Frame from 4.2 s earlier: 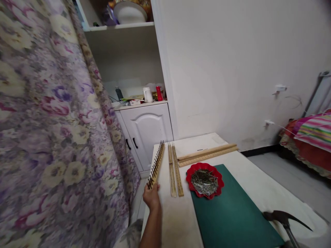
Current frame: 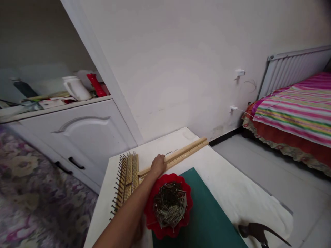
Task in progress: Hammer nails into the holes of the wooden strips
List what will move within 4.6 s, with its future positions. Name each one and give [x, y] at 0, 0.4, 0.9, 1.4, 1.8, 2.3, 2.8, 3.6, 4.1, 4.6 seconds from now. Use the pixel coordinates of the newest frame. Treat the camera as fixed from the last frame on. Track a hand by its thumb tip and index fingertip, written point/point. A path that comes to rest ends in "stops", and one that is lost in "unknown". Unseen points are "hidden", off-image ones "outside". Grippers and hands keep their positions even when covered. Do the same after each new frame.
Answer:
wooden strip with holes: [174, 156] [174, 156] [180, 150] [185, 237] outside outside outside outside outside outside
left hand: [164, 163]/[165, 158] [165, 162]/[167, 158] [169, 157]/[173, 150] outside/[171, 239] outside outside outside outside outside outside

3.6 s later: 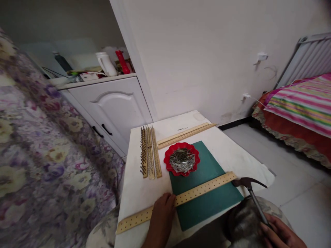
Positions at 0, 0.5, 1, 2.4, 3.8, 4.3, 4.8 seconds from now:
left hand: [170, 207]/[176, 198] [167, 210]/[173, 200] [171, 207]/[176, 197] [187, 196]/[190, 185] [178, 149]/[179, 150] [176, 151]/[178, 152] [185, 157]/[187, 157]

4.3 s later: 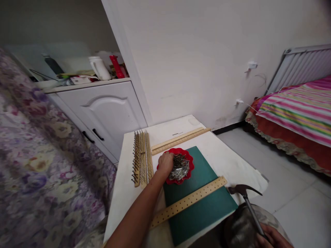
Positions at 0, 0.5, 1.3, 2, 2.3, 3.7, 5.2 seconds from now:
claw hammer: hidden hidden [244, 204] [240, 203] [240, 203] [242, 193] [244, 201]
metal nail: hidden hidden [216, 180] [217, 173] [218, 173] [219, 174] [220, 173]
left hand: [171, 158]/[172, 158] [179, 165]/[182, 164] [212, 182]/[216, 185] [219, 173]/[221, 175] [219, 173]/[221, 174] [219, 174]/[222, 176] [181, 156]/[181, 158]

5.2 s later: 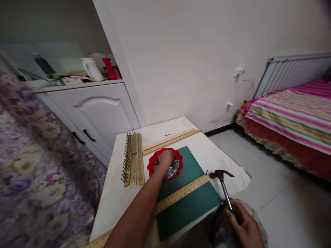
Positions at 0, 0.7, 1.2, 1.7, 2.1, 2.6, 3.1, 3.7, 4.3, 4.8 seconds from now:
metal nail: hidden [203, 182] [206, 177] [206, 177] [208, 175] [205, 176] stops
left hand: [172, 156]/[172, 158] [199, 182]/[201, 185] [202, 178]/[205, 182] [206, 176]/[208, 180] [205, 175]/[207, 179] [203, 177]/[204, 182] [204, 177]/[204, 183] [204, 178]/[206, 182] [204, 178]/[204, 182] [200, 181]/[204, 181]
right hand: [228, 211]/[225, 203] [231, 210]/[228, 203] [232, 210]/[229, 203] [230, 210]/[226, 202] [227, 210]/[221, 198] [229, 212]/[222, 200] [230, 212]/[221, 199] [231, 212]/[223, 196] [228, 214]/[220, 199] [232, 208]/[228, 201]

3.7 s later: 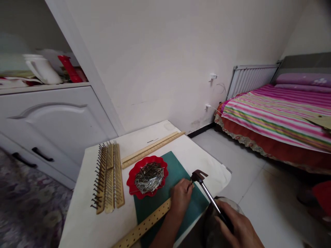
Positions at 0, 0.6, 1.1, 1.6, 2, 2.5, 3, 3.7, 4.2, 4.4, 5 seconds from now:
claw hammer: [211, 198] [210, 202] [216, 199] [216, 201] [214, 200] [213, 200] [221, 207] [224, 209] [227, 208] [223, 208] [204, 202]
left hand: [191, 185]/[193, 189] [190, 185]/[191, 190] [187, 190]/[191, 188] [153, 176]/[156, 176] [153, 169]/[154, 172] [150, 172]/[154, 171] [179, 189]/[181, 192] [186, 181]/[186, 184] [190, 182]/[189, 185] [188, 181]/[188, 185] [188, 182]/[187, 186]
right hand: [218, 218]/[210, 203] [216, 221]/[207, 206] [219, 213]/[215, 206] [217, 216]/[216, 210] [215, 217]/[213, 208] [214, 213]/[211, 207] [220, 215]/[217, 213] [222, 217]/[220, 215] [226, 219]/[224, 217] [223, 219]/[220, 214] [207, 219]/[201, 210]

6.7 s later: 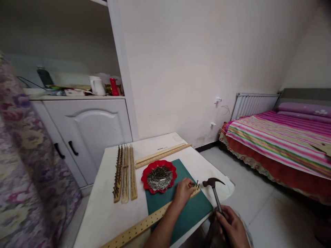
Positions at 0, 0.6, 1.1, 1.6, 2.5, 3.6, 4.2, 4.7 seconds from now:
metal nail: hidden hidden hidden hidden [188, 196] [194, 191] stops
left hand: [193, 189]/[195, 187] [185, 202]/[187, 196] [169, 184]/[172, 185] [162, 171]/[163, 173] [185, 196]/[187, 200] [194, 192]/[195, 194] stops

